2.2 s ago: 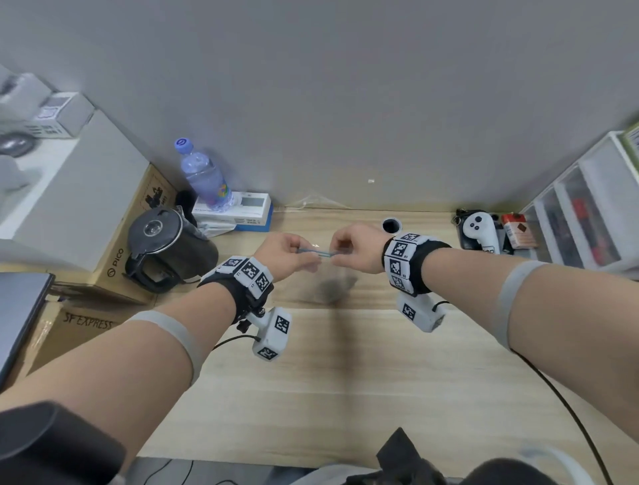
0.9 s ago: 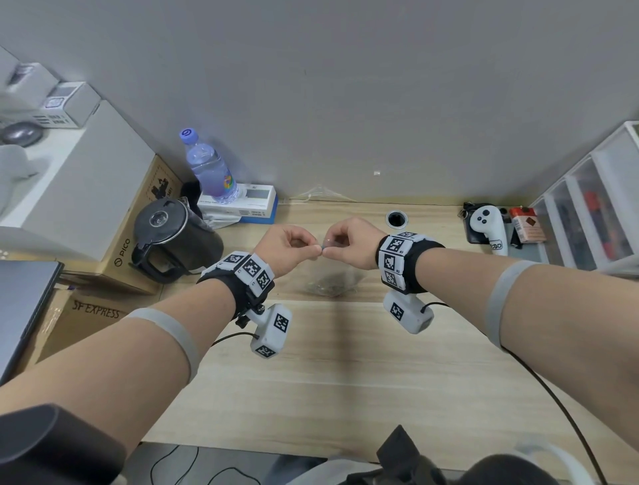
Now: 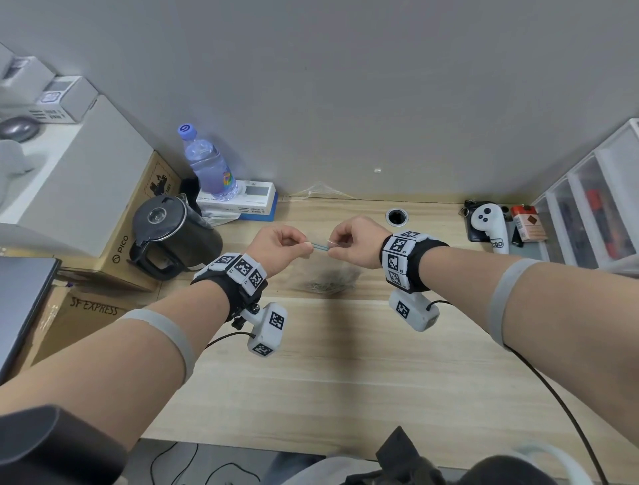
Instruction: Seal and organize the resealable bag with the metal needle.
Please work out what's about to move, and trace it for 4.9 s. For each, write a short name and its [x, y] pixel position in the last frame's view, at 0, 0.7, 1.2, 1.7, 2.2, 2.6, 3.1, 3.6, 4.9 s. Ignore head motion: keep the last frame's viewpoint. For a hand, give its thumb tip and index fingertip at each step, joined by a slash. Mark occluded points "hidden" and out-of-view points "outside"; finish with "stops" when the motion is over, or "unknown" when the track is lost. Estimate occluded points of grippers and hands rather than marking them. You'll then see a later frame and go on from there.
clear resealable bag of metal needles: [324, 271] [325, 271] [327, 269] [326, 270] [325, 272] [323, 273] [324, 273] [325, 265] [346, 243]
left hand: [310, 248]/[306, 249] [319, 252]/[318, 253] [312, 247]/[313, 249] [316, 253]/[311, 256] [317, 252]/[314, 257] [317, 253]/[315, 259] [317, 254]/[315, 257] [321, 248]/[320, 249] [310, 235]/[302, 234]
right hand: [330, 252]/[331, 252] [325, 253]/[327, 254] [334, 251]/[335, 252] [334, 252]/[338, 253] [337, 253]/[341, 256] [346, 256]/[347, 256] [350, 256]/[352, 256] [346, 251]/[350, 238] [374, 240]/[385, 229]

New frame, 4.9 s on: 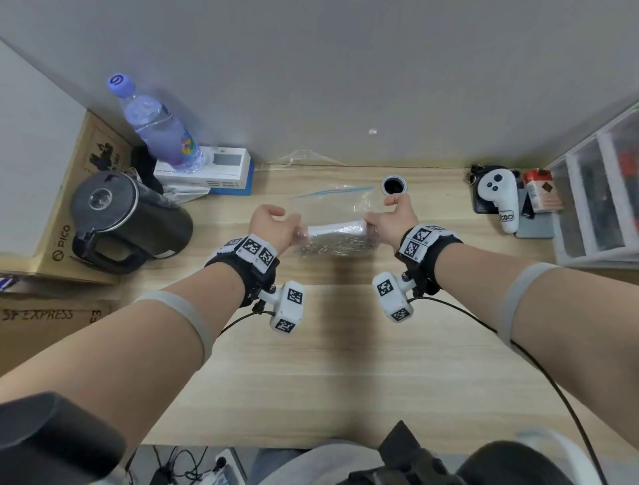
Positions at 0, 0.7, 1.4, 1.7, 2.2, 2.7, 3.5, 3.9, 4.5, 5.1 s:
clear resealable bag of metal needles: [336, 224] [334, 225] [322, 273] [307, 284] [298, 304] [299, 303] [308, 279] stops
left hand: [294, 216]/[285, 214] [310, 243]/[304, 211] [290, 288]/[300, 261] [274, 314]/[284, 285] [262, 314]/[262, 308] [263, 310]/[265, 304] [280, 248]/[278, 246] [287, 237]/[284, 239] [315, 232]/[297, 261] [306, 250]/[303, 256]
right hand: [369, 219]/[382, 205] [358, 235]/[354, 205] [338, 260]/[345, 222] [330, 236]/[334, 246] [315, 255]/[299, 248] [312, 256]/[291, 249] [338, 247]/[338, 241] [315, 231]/[331, 244] [318, 244]/[323, 249] [312, 245]/[317, 253]

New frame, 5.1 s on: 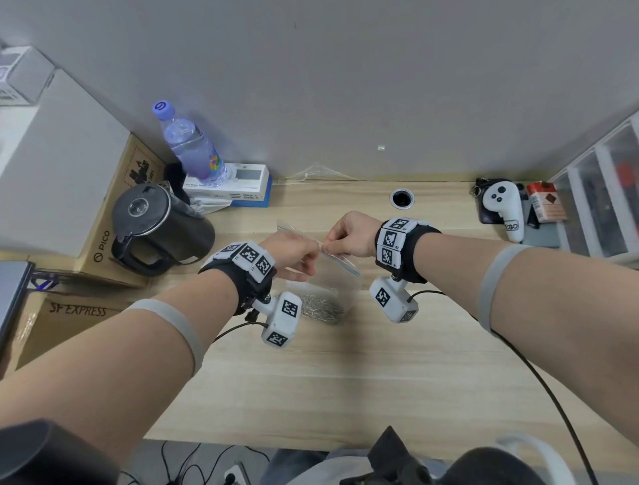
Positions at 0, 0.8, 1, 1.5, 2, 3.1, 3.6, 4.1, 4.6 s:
clear resealable bag of metal needles: [321, 281] [324, 282] [324, 278] [324, 276] [322, 276] [319, 273] [322, 258] [331, 246] [323, 247]
left hand: [319, 253]/[317, 258] [329, 266]/[329, 269] [326, 258]/[323, 261] [329, 251]/[325, 255] [328, 246]/[325, 253] [322, 222]/[322, 239] [290, 224]/[290, 225] [305, 230]/[305, 233] [299, 258]/[299, 262]
right hand: [325, 248]/[329, 256] [344, 257]/[337, 256] [342, 247]/[336, 244] [345, 233]/[330, 241] [331, 238]/[325, 239] [337, 240]/[336, 240] [353, 227]/[353, 230] [359, 225]/[363, 221] [352, 242]/[358, 240]

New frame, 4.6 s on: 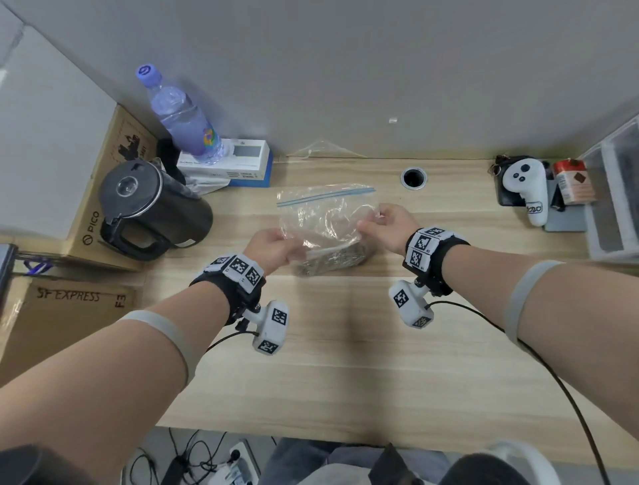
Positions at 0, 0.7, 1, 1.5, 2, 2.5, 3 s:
clear resealable bag of metal needles: [327, 230] [347, 211] [358, 234] [365, 242] [369, 216] [371, 209] [370, 208]
left hand: [302, 242]/[301, 246] [317, 212]/[309, 204] [323, 242]/[320, 208] [336, 232]/[332, 233] [337, 194]/[333, 205] [343, 226]/[330, 198] [335, 224]/[321, 216]
right hand: [359, 225]/[366, 223] [381, 209]/[375, 195] [391, 253]/[386, 226] [401, 239]/[410, 242] [399, 200]/[405, 208] [398, 221]/[411, 210] [407, 214]/[416, 210]

